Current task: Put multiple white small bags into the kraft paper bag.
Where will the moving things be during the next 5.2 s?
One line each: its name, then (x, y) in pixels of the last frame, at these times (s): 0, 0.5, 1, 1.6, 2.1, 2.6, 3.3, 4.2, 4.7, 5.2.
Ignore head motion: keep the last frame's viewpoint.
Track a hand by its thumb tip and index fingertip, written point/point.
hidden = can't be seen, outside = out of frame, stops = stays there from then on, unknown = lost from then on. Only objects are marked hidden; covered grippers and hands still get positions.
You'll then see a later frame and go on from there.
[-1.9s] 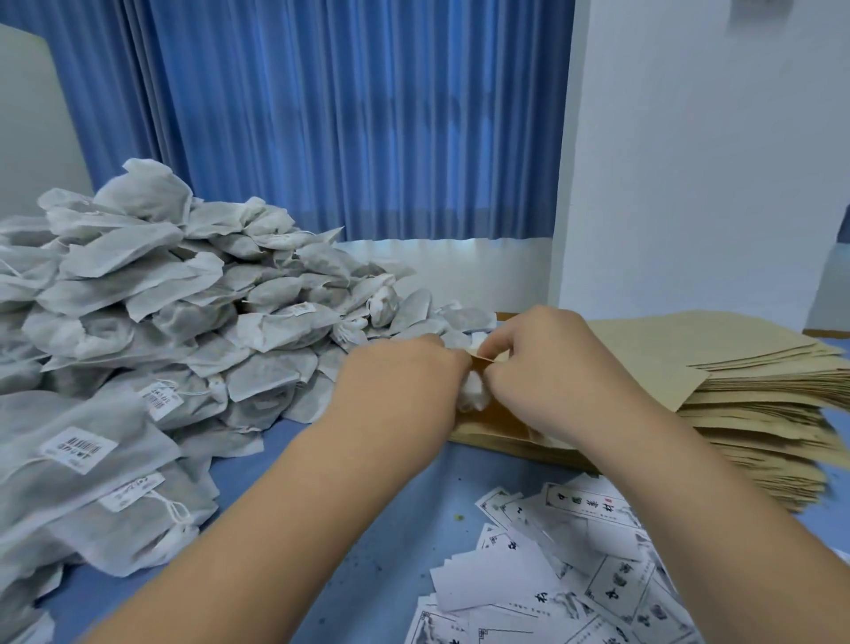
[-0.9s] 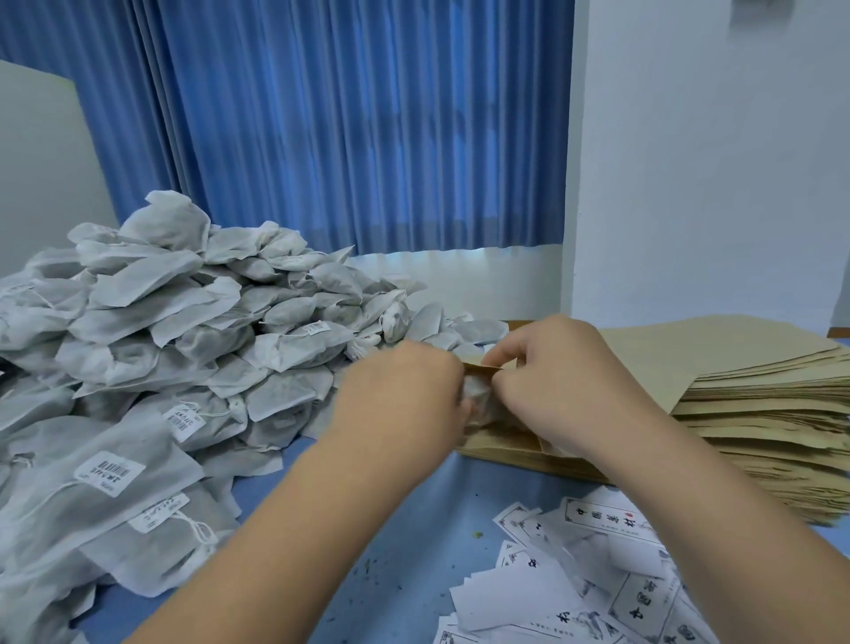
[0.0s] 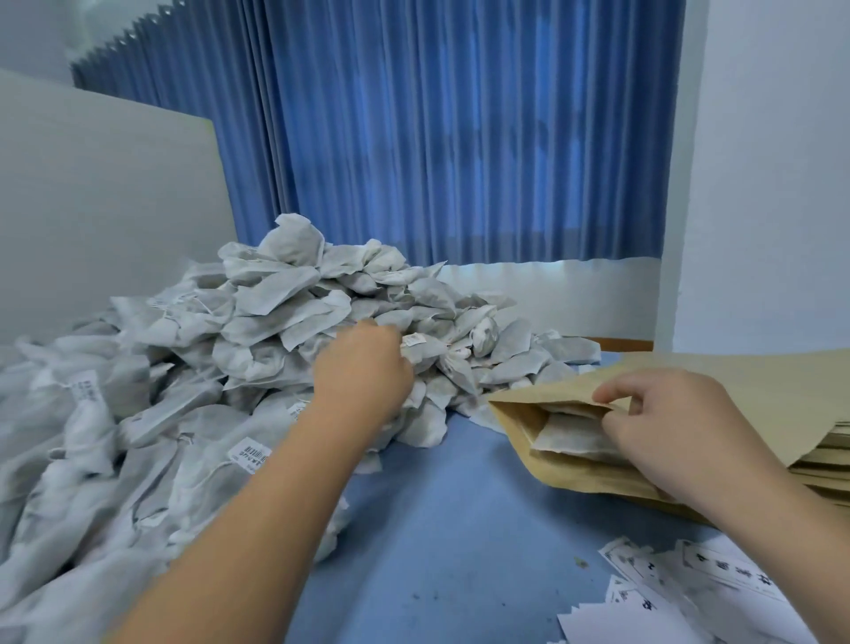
kraft paper bag: (691, 405) (678, 412) (681, 408) (681, 406) (670, 408) (672, 422) (707, 418) (753, 379) (747, 389) (696, 425)
small white bag: (313, 319) (340, 309) (336, 288) (337, 288) (441, 303) (469, 422) (592, 412) (618, 388) (631, 376) (653, 434)
left hand: (399, 350)/(395, 341) (355, 331)/(331, 309) (330, 315)/(325, 308) (336, 323)/(327, 307) (415, 310)/(400, 329) (455, 411)/(463, 427) (579, 431)/(540, 430) (606, 444)/(615, 438) (645, 441)/(676, 432) (483, 503)/(473, 509)
right hand: (613, 417)/(583, 404) (613, 418)/(579, 406) (608, 418)/(578, 405) (609, 421)/(577, 407) (624, 409)/(592, 392) (649, 396)/(613, 388) (635, 390)/(608, 389) (632, 375)/(588, 373) (697, 365)/(656, 340) (673, 387)/(638, 374)

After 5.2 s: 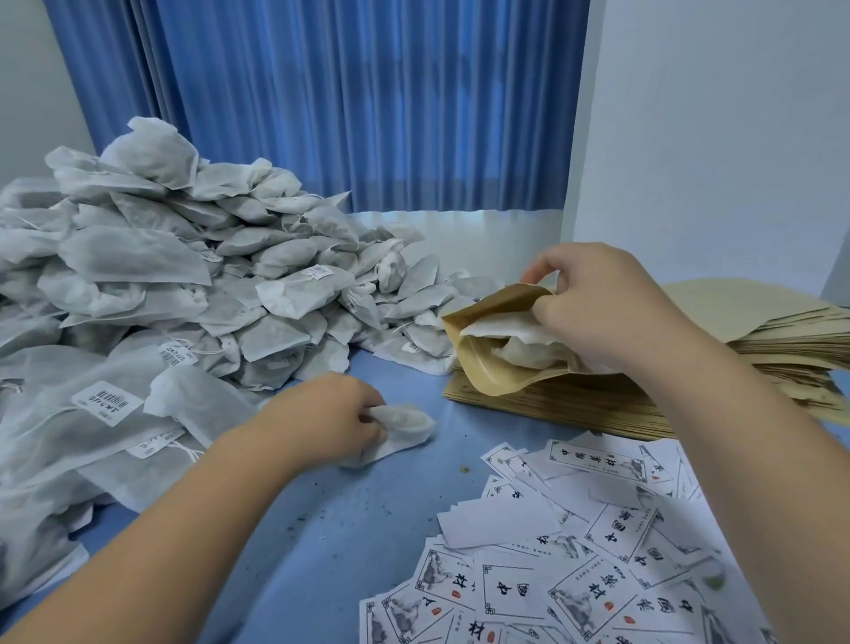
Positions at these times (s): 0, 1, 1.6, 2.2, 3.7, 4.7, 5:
kraft paper bag: (564, 335) (584, 330) (597, 327) (558, 347) (536, 366) (525, 371) (526, 364)
small white bag: (392, 430) hidden hidden (526, 343) stops
left hand: (376, 427)/(366, 433) (539, 330)/(542, 337) (571, 331)/(592, 320) (506, 516)/(468, 488) (549, 374)/(529, 370) (474, 389)/(474, 396) (503, 363)/(481, 372)
right hand: (548, 301)/(519, 290) (558, 288)/(514, 262) (593, 262)/(557, 224) (568, 283)/(536, 279) (528, 305)/(486, 301) (525, 307)/(481, 308) (529, 291)/(477, 279)

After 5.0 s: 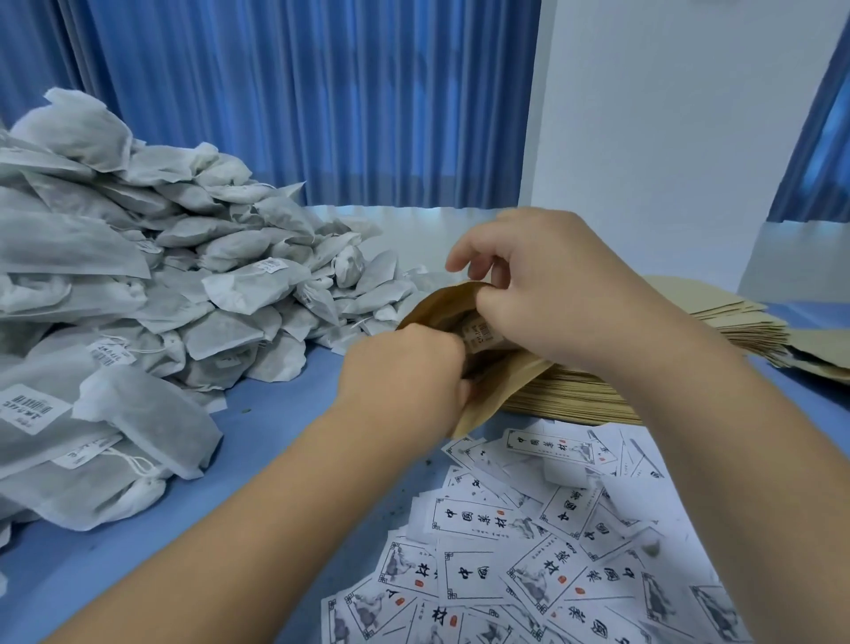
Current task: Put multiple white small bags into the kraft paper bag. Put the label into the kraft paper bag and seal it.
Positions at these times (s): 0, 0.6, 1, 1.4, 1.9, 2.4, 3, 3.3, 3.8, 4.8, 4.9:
kraft paper bag: (485, 356) (416, 438) (403, 488) (405, 495) (399, 488) (426, 473) (426, 468) (443, 470) (437, 478) (443, 489) (442, 491)
left hand: (462, 356)/(441, 365) (343, 447)/(353, 329) (272, 618)/(358, 493) (386, 627)/(430, 526) outside/(443, 564) (296, 575)/(297, 546) (239, 563)/(254, 549) (271, 564)/(272, 552) (231, 562)/(235, 559) (307, 572)/(298, 601) (302, 578)/(295, 603)
right hand: (487, 285)/(438, 273) (486, 354)/(440, 349) (479, 638)/(413, 534) (504, 625)/(430, 583) (487, 631)/(503, 629) (573, 562)/(557, 570) (607, 511)/(590, 500) (611, 506)/(592, 493) (611, 523)/(588, 515) (599, 543)/(573, 546) (585, 549)/(556, 544)

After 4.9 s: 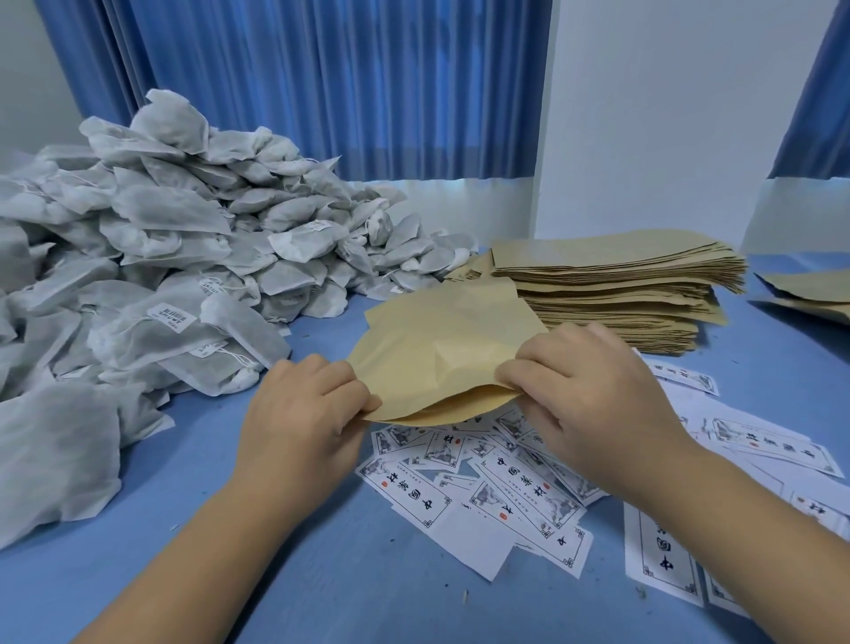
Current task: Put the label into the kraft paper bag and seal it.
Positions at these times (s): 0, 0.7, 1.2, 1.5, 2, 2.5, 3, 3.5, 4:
kraft paper bag: (445, 348) (453, 357) (448, 361) (439, 365) (437, 361) (484, 316) outside outside outside
left hand: (360, 397)/(356, 410) (388, 422)/(392, 421) (415, 427)/(405, 432) (414, 426)/(400, 440) (402, 390)/(395, 407) (388, 379)/(388, 383) (687, 264)/(706, 274) outside outside
right hand: (537, 385)/(516, 377) (526, 399)/(503, 407) (504, 411)/(492, 431) (484, 430)/(477, 442) (513, 346)/(507, 358) (513, 390)/(505, 328) outside outside outside

